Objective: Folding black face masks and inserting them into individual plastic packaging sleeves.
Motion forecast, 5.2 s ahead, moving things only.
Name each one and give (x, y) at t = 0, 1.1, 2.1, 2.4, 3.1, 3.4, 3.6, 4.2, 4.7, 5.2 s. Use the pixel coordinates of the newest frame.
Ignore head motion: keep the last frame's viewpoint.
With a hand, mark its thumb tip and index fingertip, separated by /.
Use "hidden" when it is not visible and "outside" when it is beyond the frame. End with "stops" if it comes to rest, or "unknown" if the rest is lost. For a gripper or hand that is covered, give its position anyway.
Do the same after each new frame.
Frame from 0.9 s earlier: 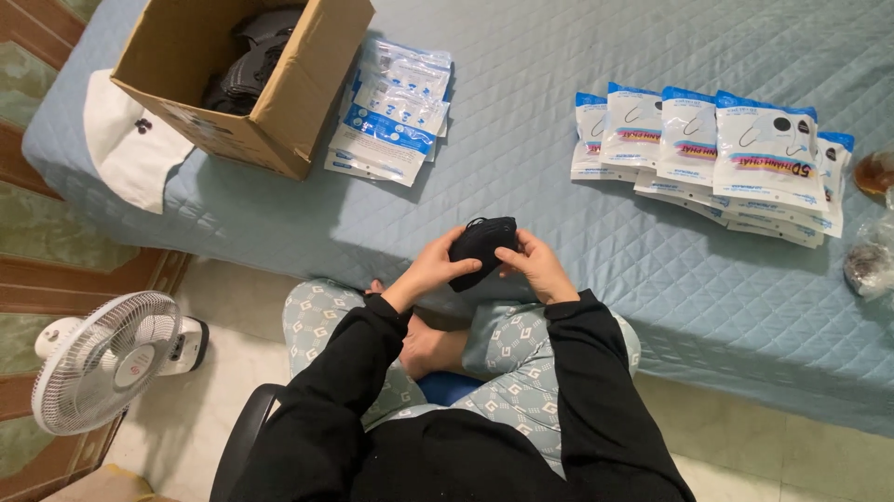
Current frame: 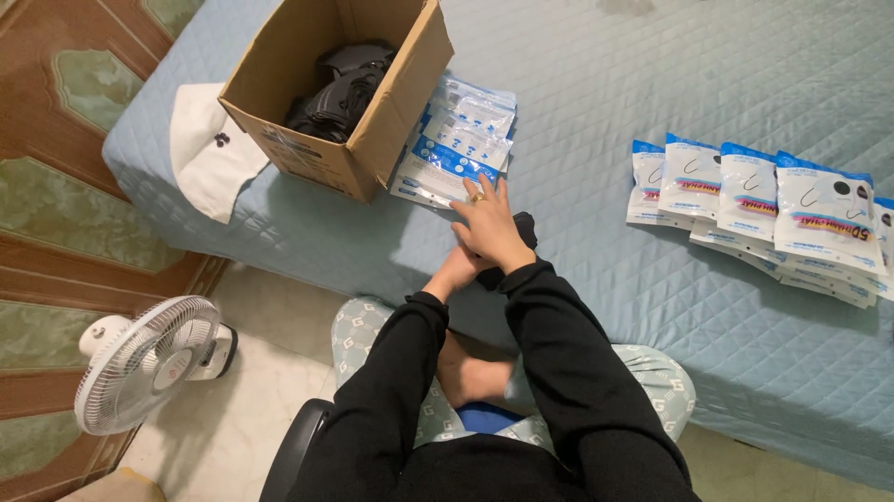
stack of folded black face masks: (511, 247) (498, 240) (530, 272) (532, 273) (522, 259) (537, 267) (534, 268) (536, 264) hidden hidden
blue and white plastic packaging sleeve: (450, 166) (581, 222) (566, 225) (580, 233) (570, 229) (576, 228) (570, 225) (563, 232) stops
left hand: (510, 255)/(500, 229) (503, 249)/(493, 223) (530, 277)/(529, 249) (541, 277)/(533, 239) (530, 258)/(517, 232) (551, 267)/(542, 248) (544, 252)/(534, 236) (546, 258)/(537, 250) (559, 258)/(557, 251) (518, 239)/(498, 225)
right hand: (453, 223)/(451, 205) (551, 267)/(560, 256) (559, 263)/(558, 261) (574, 252)/(574, 256) (544, 262)/(548, 265) (554, 260)/(557, 262) (549, 261)/(552, 261) (550, 259)/(553, 259) (549, 260)/(553, 261) (537, 287)/(544, 247)

